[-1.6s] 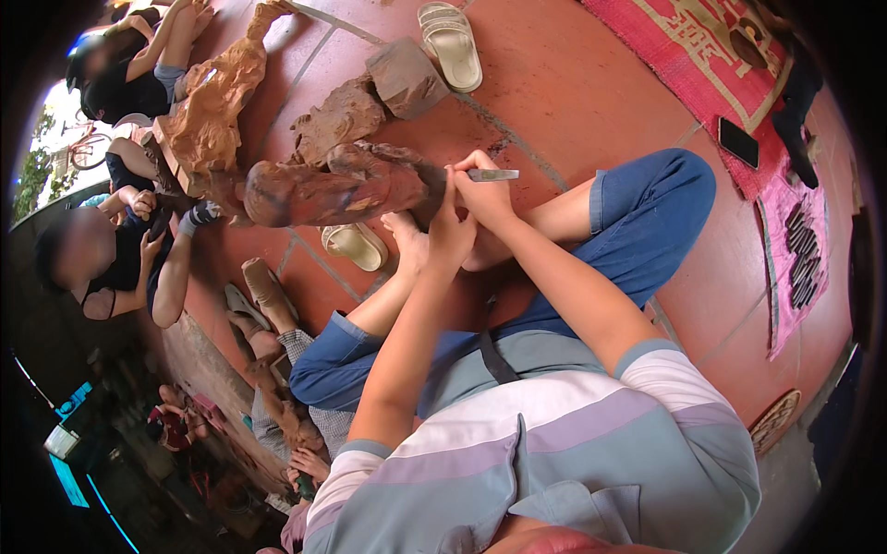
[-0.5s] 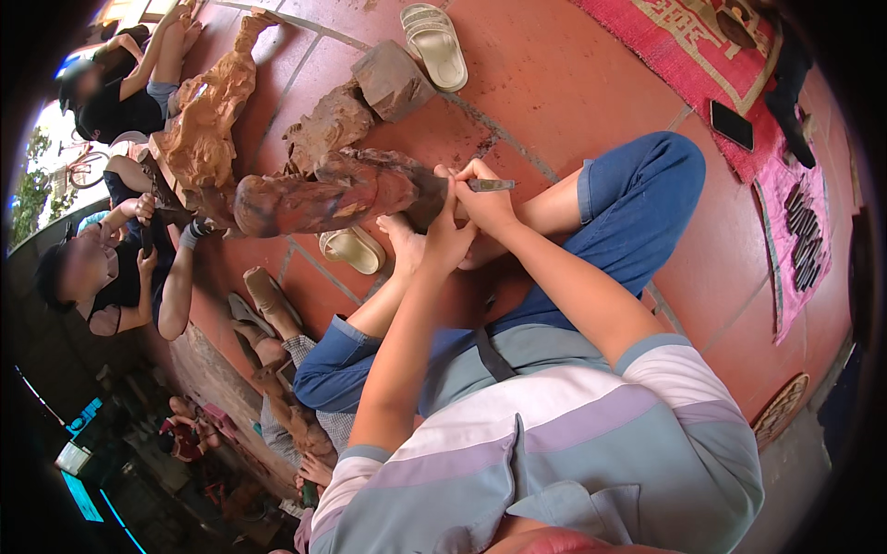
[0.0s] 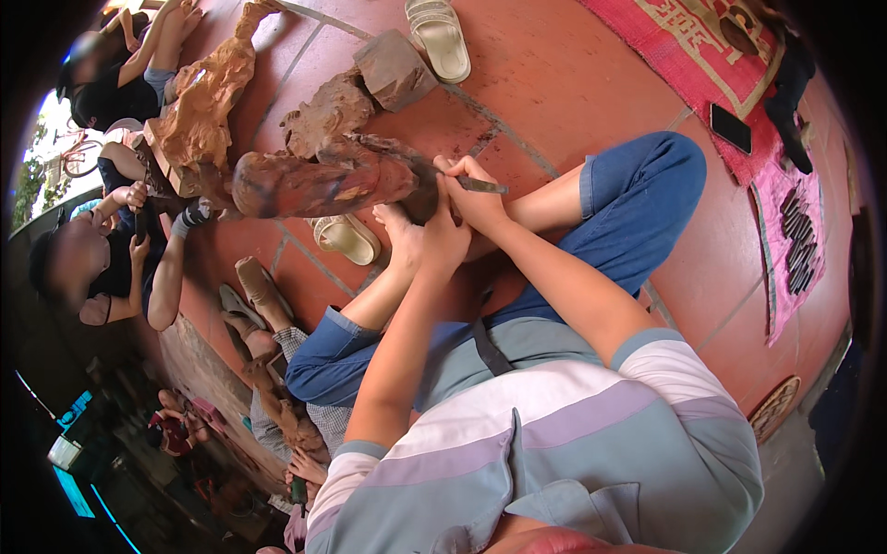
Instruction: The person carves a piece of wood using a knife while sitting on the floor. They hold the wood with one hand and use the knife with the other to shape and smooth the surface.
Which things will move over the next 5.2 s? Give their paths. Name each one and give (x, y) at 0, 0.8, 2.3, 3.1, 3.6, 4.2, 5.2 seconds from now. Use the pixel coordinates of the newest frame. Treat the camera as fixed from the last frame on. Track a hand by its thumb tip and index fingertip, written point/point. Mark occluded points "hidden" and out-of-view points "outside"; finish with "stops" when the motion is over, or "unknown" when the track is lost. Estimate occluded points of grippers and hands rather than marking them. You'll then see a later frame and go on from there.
flat metal carving knife: (478, 184) (472, 209) (475, 213) (477, 211) (483, 200) (484, 193) (488, 192)
left hand: (463, 216)/(433, 174) (445, 204)/(443, 182) (457, 206)/(446, 185) (454, 205)/(441, 186) (457, 198)/(452, 177) (458, 195)/(454, 182) (458, 191)/(451, 172)
right hand: (443, 174)/(451, 174) (450, 205)/(447, 195) (454, 206)/(448, 206) (458, 207)/(450, 205) (460, 196)/(453, 195) (453, 188)/(451, 190) (457, 188)/(454, 187)

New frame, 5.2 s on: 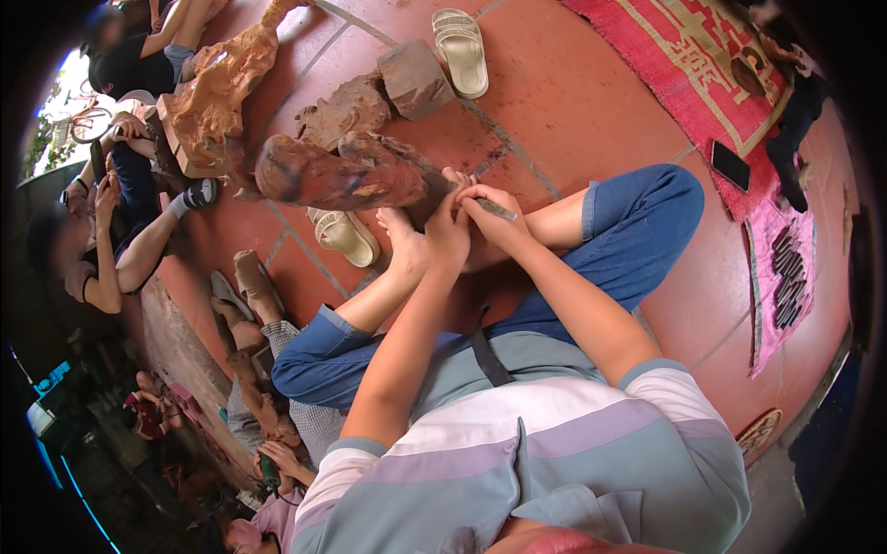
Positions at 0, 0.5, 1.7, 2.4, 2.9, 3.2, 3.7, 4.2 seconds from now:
flat metal carving knife: (493, 208) (490, 190) (558, 182) (839, 282) (725, 189) (705, 145) (630, 175) (403, 220)
dark reddish-brown wooden figurine: (349, 173) (367, 158) (354, 186) (367, 170) (354, 173) (342, 176) (336, 204) (328, 235)
left hand: (464, 204)/(459, 185) (463, 189)/(459, 173) (355, 142)/(247, 138) (260, 145)/(248, 107) (251, 97)/(226, 67) (234, 94)/(266, 85) (267, 108)/(303, 130) (236, 143)/(311, 155)
right hand: (464, 201)/(460, 200) (461, 183)/(457, 184) (560, 176)/(540, 163) unknown

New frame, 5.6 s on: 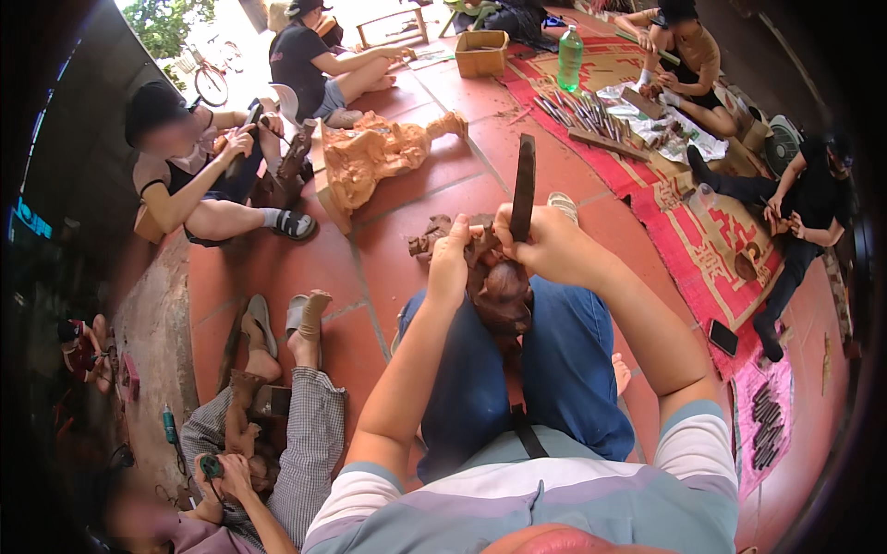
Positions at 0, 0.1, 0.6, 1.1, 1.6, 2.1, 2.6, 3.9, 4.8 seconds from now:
flat metal carving knife: (524, 190) (487, 278) (480, 204) (500, 209) (490, 264) (506, 213) (501, 182) (521, 262) (550, 287)
dark reddish-brown wooden figurine: (498, 284) (486, 259) (498, 296) (500, 297) (493, 294) (495, 302) (490, 288) (428, 274) (437, 273)
left hand: (458, 217)/(492, 233) (459, 216)/(493, 231) (454, 219)/(487, 233) (461, 218)/(490, 230) (462, 217)/(489, 230) (452, 222)/(475, 233) (441, 223)/(472, 228) (401, 234)/(430, 237) (415, 227)/(448, 233)
right hand: (506, 255)/(512, 256) (486, 298)/(488, 293) (489, 259)/(497, 258) (503, 278)/(512, 267) (489, 287)/(494, 282) (493, 265)/(496, 264) (492, 241)/(497, 245) (495, 281)/(497, 278) (508, 274)/(512, 277)

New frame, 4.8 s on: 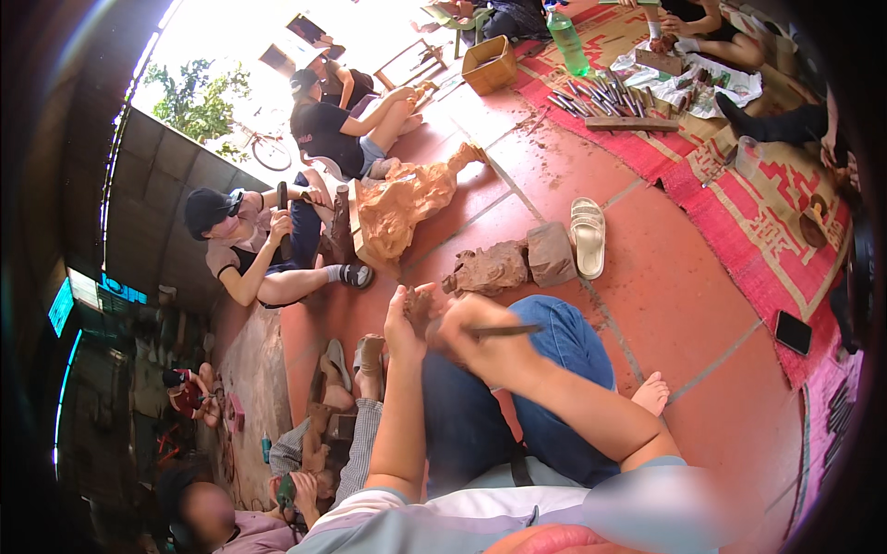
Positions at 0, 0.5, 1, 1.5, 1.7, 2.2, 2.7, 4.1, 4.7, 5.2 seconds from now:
flat metal carving knife: (499, 331) (480, 285) (452, 307) (540, 251) (491, 297) (492, 235) (495, 249) (432, 226) (437, 234) (518, 265)
dark reddish-brown wooden figurine: (423, 321) (451, 336) (427, 314) (468, 335) (463, 338) (472, 329) (470, 331) (476, 326) (474, 332) (487, 326)
left hand: (396, 286)/(429, 284) (393, 287)/(423, 284) (395, 287)/(428, 283) (411, 280)/(439, 281) (414, 278)/(440, 279) (424, 275)/(457, 273) (423, 274)/(457, 273) (427, 271)/(459, 270) (425, 272)/(458, 273) (460, 250)/(492, 265)
right hand: (449, 326)/(451, 328) (442, 309)/(449, 309) (433, 334)/(440, 329) (485, 282)/(491, 270) (445, 332)/(447, 325) (467, 282)/(471, 275) (454, 297)/(466, 289) (443, 281)/(440, 271) (436, 295)/(440, 286) (479, 287)/(479, 282)

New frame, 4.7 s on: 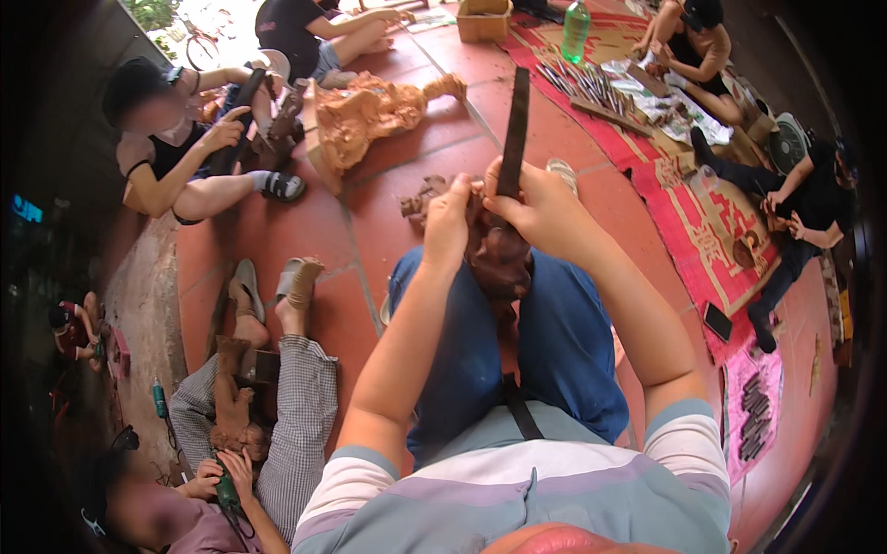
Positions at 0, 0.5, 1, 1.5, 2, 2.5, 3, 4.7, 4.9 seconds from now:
flat metal carving knife: (514, 134) (626, 187) (604, 199) (606, 187) (588, 177) (588, 163) (562, 178) (546, 136) (533, 164)
dark reddish-brown wooden figurine: (498, 252) (509, 248) (517, 257) (526, 271) (527, 281) (522, 272) (526, 281) (522, 265) (520, 280)
left hand: (458, 174)/(487, 186) (502, 162)/(527, 187) (522, 162)/(547, 183) (526, 243)/(529, 222) (533, 237)/(530, 235) (532, 224)/(526, 218) (521, 244)/(516, 242) (516, 219)/(514, 220) (510, 229)/(511, 229)
right hand: (490, 199)/(495, 190) (577, 197)/(571, 192) (556, 236)/(553, 229) (557, 217)/(561, 207) (547, 228)/(550, 222) (547, 218)/(546, 210) (537, 234)/(536, 224) (534, 204)/(531, 200) (527, 215)/(525, 209)

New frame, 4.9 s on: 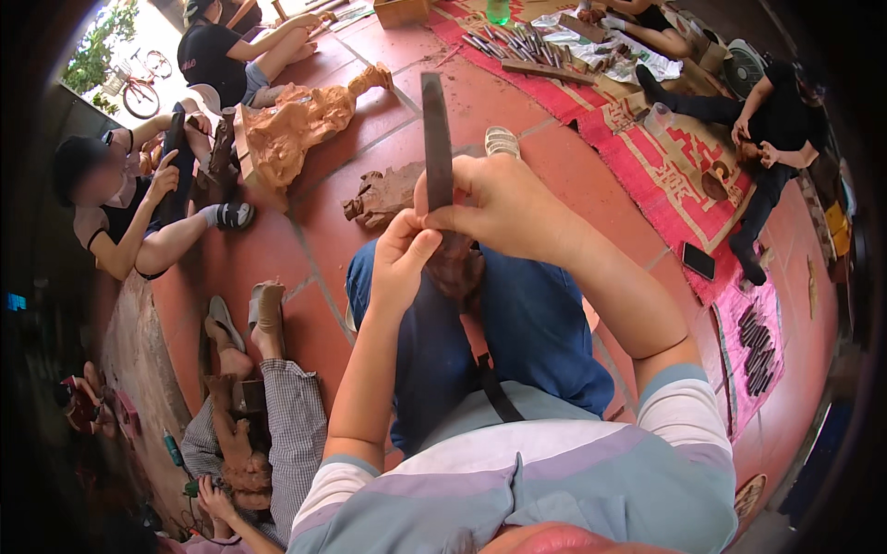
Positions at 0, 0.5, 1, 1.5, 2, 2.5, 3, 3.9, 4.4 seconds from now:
flat metal carving knife: (437, 143) (443, 107) (456, 123) (540, 178) (543, 166) (548, 145) (544, 168) (557, 153) (537, 142)
dark reddish-brown wooden figurine: (455, 266) (455, 248) (455, 255) (454, 256) (463, 259) (465, 251) (460, 262) stops
left hand: (434, 215)/(436, 215) (439, 194)/(439, 195) (437, 207)/(440, 204) (464, 250)/(453, 224) (482, 226)/(471, 226) (483, 209)/(469, 208) (485, 225)/(473, 223) (484, 208)/(480, 207) (482, 208)/(476, 210)
right hand: (440, 200)/(438, 193) (441, 178)/(437, 171) (444, 190)/(440, 182) (495, 220)/(491, 204) (494, 214)/(492, 207) (486, 193)/(485, 187) (492, 215)/(492, 205) (494, 192)/(496, 181) (490, 191)/(493, 178)

